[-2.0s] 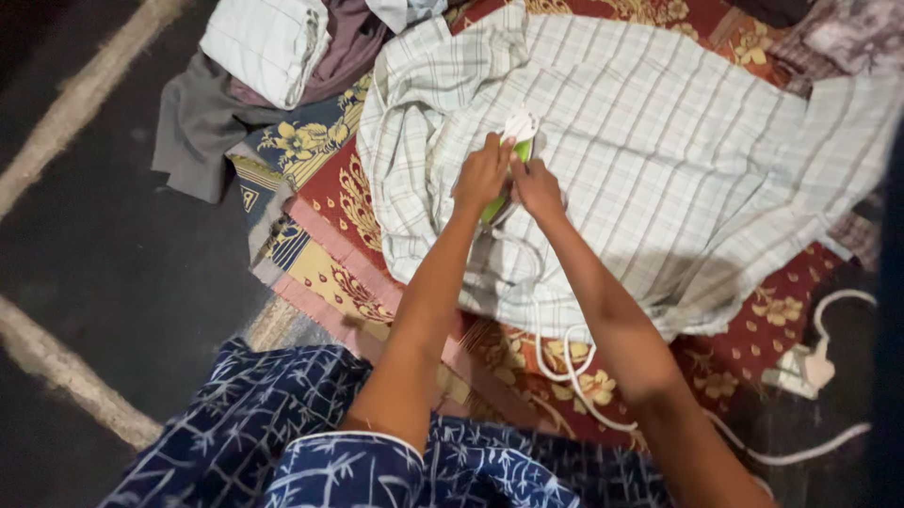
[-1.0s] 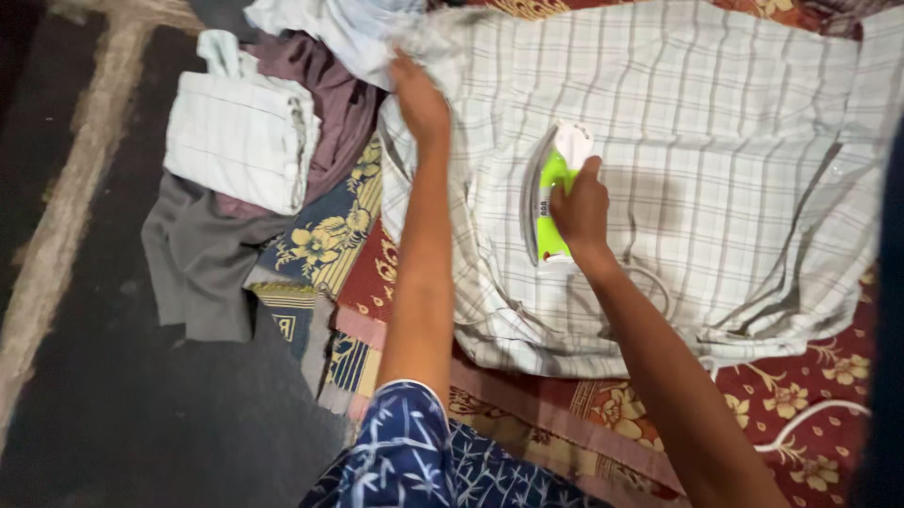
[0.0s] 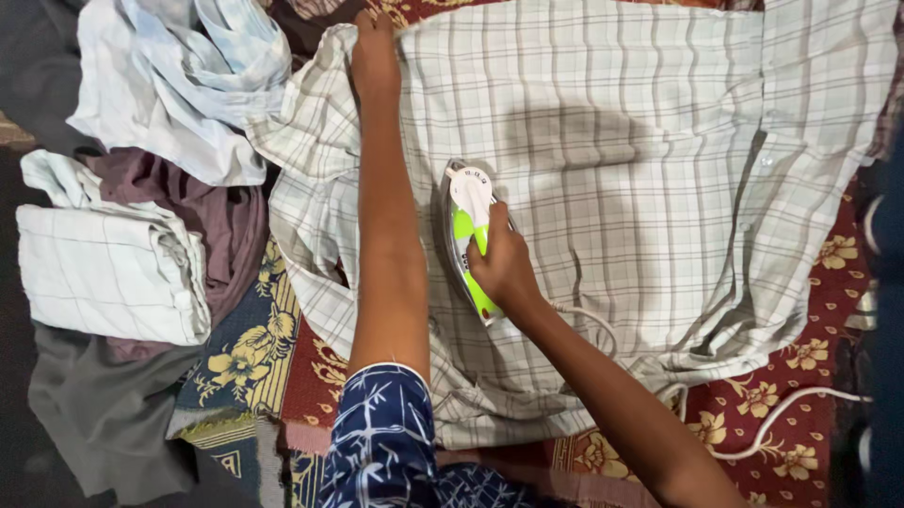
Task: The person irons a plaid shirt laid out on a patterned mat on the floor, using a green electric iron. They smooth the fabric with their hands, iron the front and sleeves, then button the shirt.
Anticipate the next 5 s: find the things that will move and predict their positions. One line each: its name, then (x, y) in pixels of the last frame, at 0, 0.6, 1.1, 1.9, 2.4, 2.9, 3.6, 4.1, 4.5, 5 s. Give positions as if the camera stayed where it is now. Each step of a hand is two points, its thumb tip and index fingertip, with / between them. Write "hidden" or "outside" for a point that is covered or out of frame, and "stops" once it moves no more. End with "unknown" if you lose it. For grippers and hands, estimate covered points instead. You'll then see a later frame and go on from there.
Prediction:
green and white electric iron: (476, 243) (473, 257) (480, 254) (419, 209) (433, 167) (445, 182) (444, 145) (414, 126) (428, 60) (438, 43)
white plaid shirt: (579, 205) (573, 198) (567, 202) (558, 216) (562, 216) (561, 208) (569, 212) (538, 209) stops
left hand: (380, 30)/(378, 13) (421, 75)/outside (375, 33)/outside (365, 182)/(367, 189) (368, 188)/(369, 187) (365, 166)/(364, 159) (386, 34)/(374, 5) outside outside outside
right hand: (474, 246)/(490, 215) (477, 259)/(497, 225) (483, 259)/(499, 231) (417, 191)/(438, 158) (429, 144)/(451, 117) (442, 162)/(464, 141) (440, 124)/(465, 93) (411, 108)/(433, 82) (421, 31)/outside outside

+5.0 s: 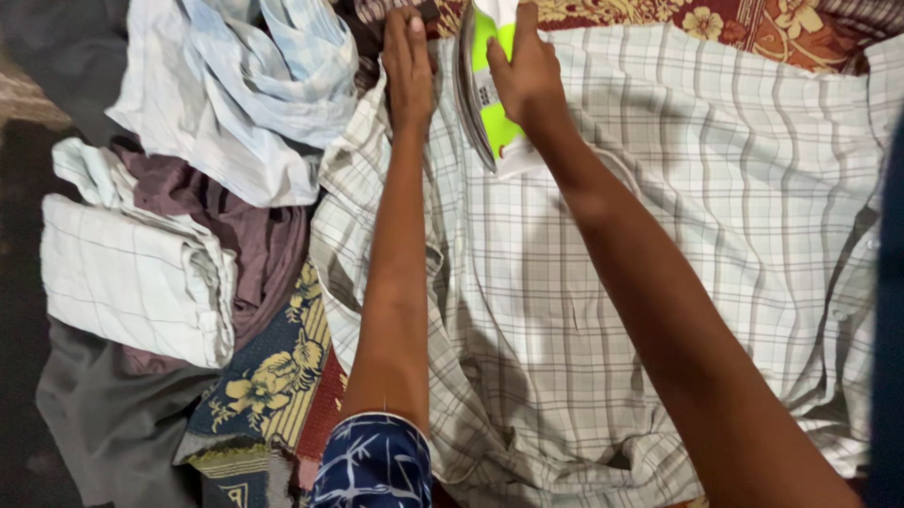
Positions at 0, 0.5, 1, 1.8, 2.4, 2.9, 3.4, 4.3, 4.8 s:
green and white electric iron: (494, 87) (481, 157) (522, 277) (568, 319) (575, 312) (564, 269) (557, 244) (666, 236) (758, 257)
white plaid shirt: (600, 261) (611, 254) (641, 277) (641, 277) (686, 329) (617, 288) (637, 279) (719, 331) (723, 367)
left hand: (413, 22)/(417, 24) (392, 83)/(409, 83) (528, 267)/(504, 271) (606, 303)/(561, 295) (596, 290)/(557, 284) (583, 254)/(546, 248) (577, 233)/(540, 226) (704, 214)/(657, 200) (826, 244)/(766, 223)
right hand: (493, 44)/(521, 4) (476, 123)/(503, 99) (491, 283)/(508, 254) (693, 334)/(645, 272) (777, 200)/(767, 158) (635, 82)/(649, 52) (646, 61)/(662, 25) (886, 180)/outside outside

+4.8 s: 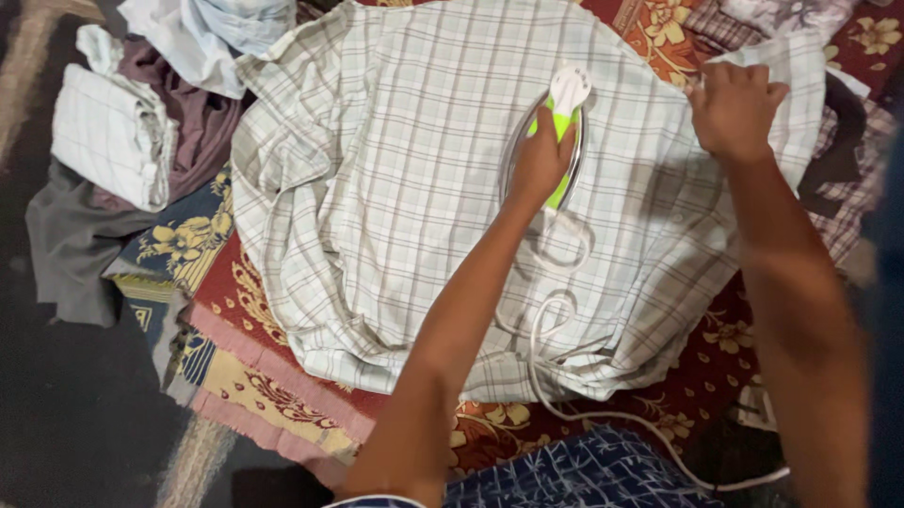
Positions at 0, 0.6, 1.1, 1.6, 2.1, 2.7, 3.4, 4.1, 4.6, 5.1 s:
green and white electric iron: (551, 144) (590, 161) (589, 141) (589, 154) (586, 152) (608, 156) stops
white plaid shirt: (494, 198) (489, 189) (490, 179) (463, 181) stops
folded maroon checked shirt with brown collar: (855, 155) (855, 155) (855, 155) (855, 155) (855, 155) outside outside (686, 131) (230, 214) (150, 216)
left hand: (574, 126)/(549, 113) (629, 145)/(603, 134) (627, 124)/(601, 117) (625, 145)/(600, 135) (627, 149)/(598, 136) (742, 265)/(779, 249) (835, 265)/(853, 233) (534, 219)/(484, 126) (194, 350)/(157, 332) (165, 314)/(96, 339)
right hand: (695, 95)/(707, 76) (668, 89)/(678, 53) (719, 34)/(730, 27) (741, 253)/(739, 244) (779, 176)/(769, 162) (891, 157)/outside outside (898, 218)/(887, 143) (261, 229)/(218, 183) (254, 228)/(220, 193)

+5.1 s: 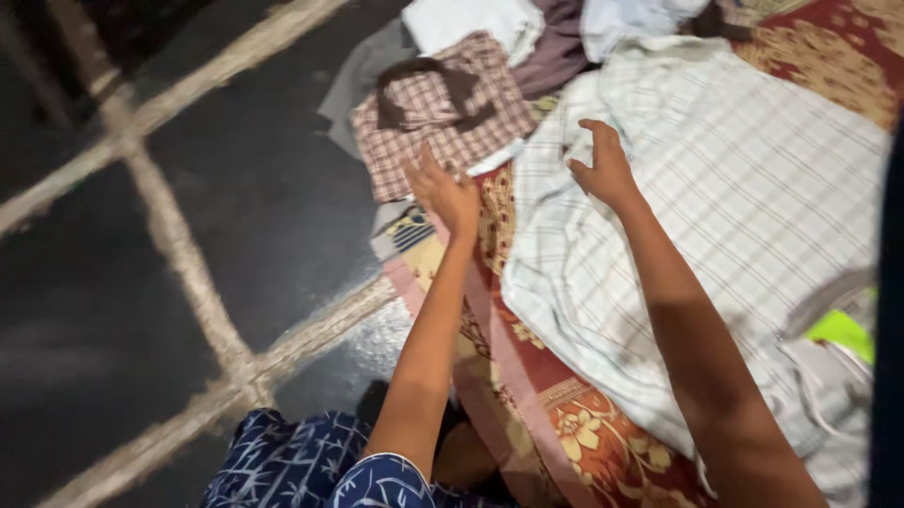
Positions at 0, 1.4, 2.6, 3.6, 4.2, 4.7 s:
green and white electric iron: (839, 327) outside (900, 341) outside outside outside
white plaid shirt: (720, 240) (703, 252) (756, 270) (787, 250) (886, 246) outside
left hand: (462, 170)/(420, 148) outside outside outside outside outside
right hand: (572, 166)/(583, 125) outside outside outside outside outside

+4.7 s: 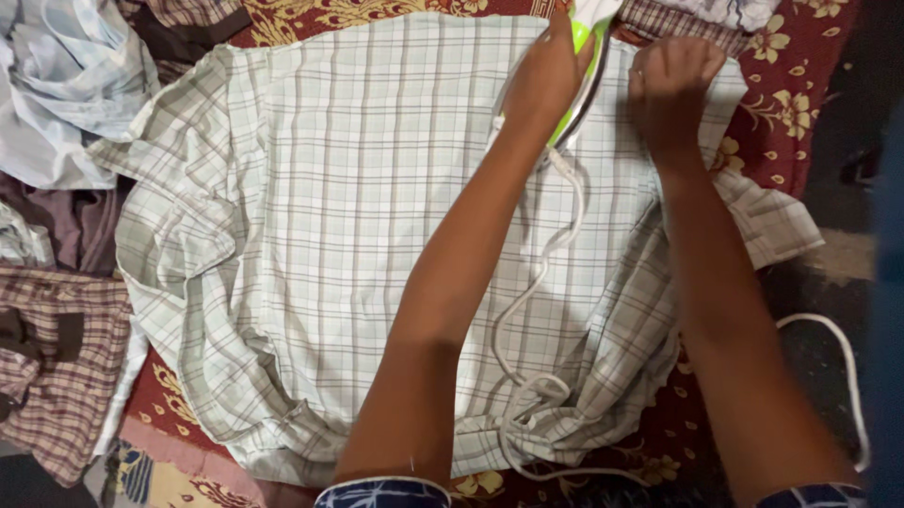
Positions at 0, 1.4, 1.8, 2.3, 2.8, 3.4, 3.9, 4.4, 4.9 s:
green and white electric iron: (568, 73) (556, 72) (561, 56) (561, 57) (560, 67) (558, 68) (561, 70) (581, 87) (580, 96)
white plaid shirt: (417, 233) (417, 233) (418, 224) (432, 222) (434, 215) (432, 216) (432, 209) (437, 215) (423, 206)
left hand: (593, 36)/(561, 4) outside outside outside outside outside (544, 2)/outside (549, 5)/outside (557, 13)/outside
right hand: (648, 75)/(649, 70) (571, 23)/(609, 5) (571, 18)/(603, 10) (571, 20)/(597, 16) (571, 28)/(601, 22) (571, 29)/(599, 25) (571, 32)/(601, 31) (596, 47)/(621, 47) (595, 61)/(620, 65)

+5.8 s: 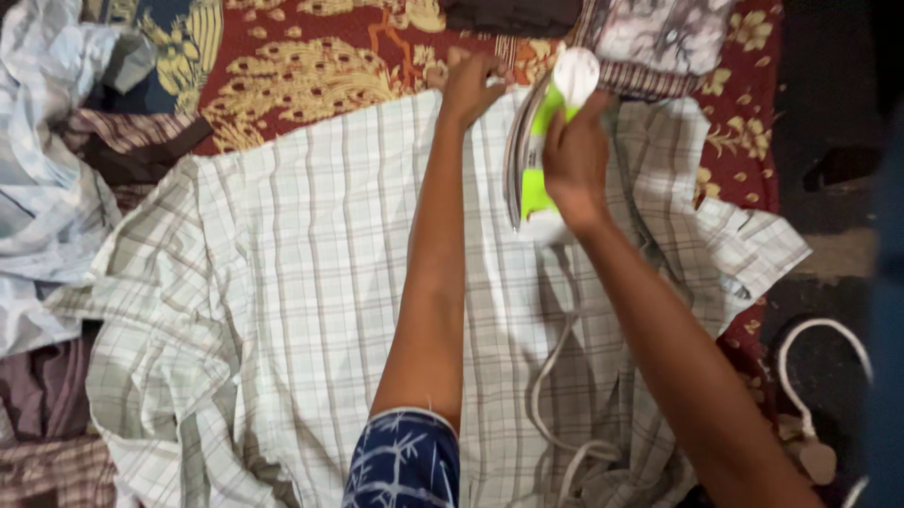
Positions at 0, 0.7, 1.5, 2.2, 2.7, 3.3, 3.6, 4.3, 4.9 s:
green and white electric iron: (548, 144) (557, 130) (556, 117) (532, 97) (513, 107) (495, 111) (466, 119) (446, 121) (432, 128)
white plaid shirt: (424, 310) (419, 294) (412, 298) (436, 292) (447, 292) (447, 298) stops
left hand: (510, 86)/(510, 77) (508, 78)/(512, 64) (512, 53)/(511, 41) (446, 88)/(439, 78) (452, 84)/(445, 76) (409, 103)/(393, 99) (407, 94)/(392, 95) (385, 116)/(373, 109) (353, 122)/(349, 122)
right hand: (559, 108)/(590, 96) (572, 88)/(597, 87) (568, 80)/(593, 68) (535, 54)/(565, 22) (510, 66)/(541, 38) (500, 69)/(523, 26) (463, 76)/(487, 35) (437, 67)/(453, 60) (422, 76)/(436, 80)

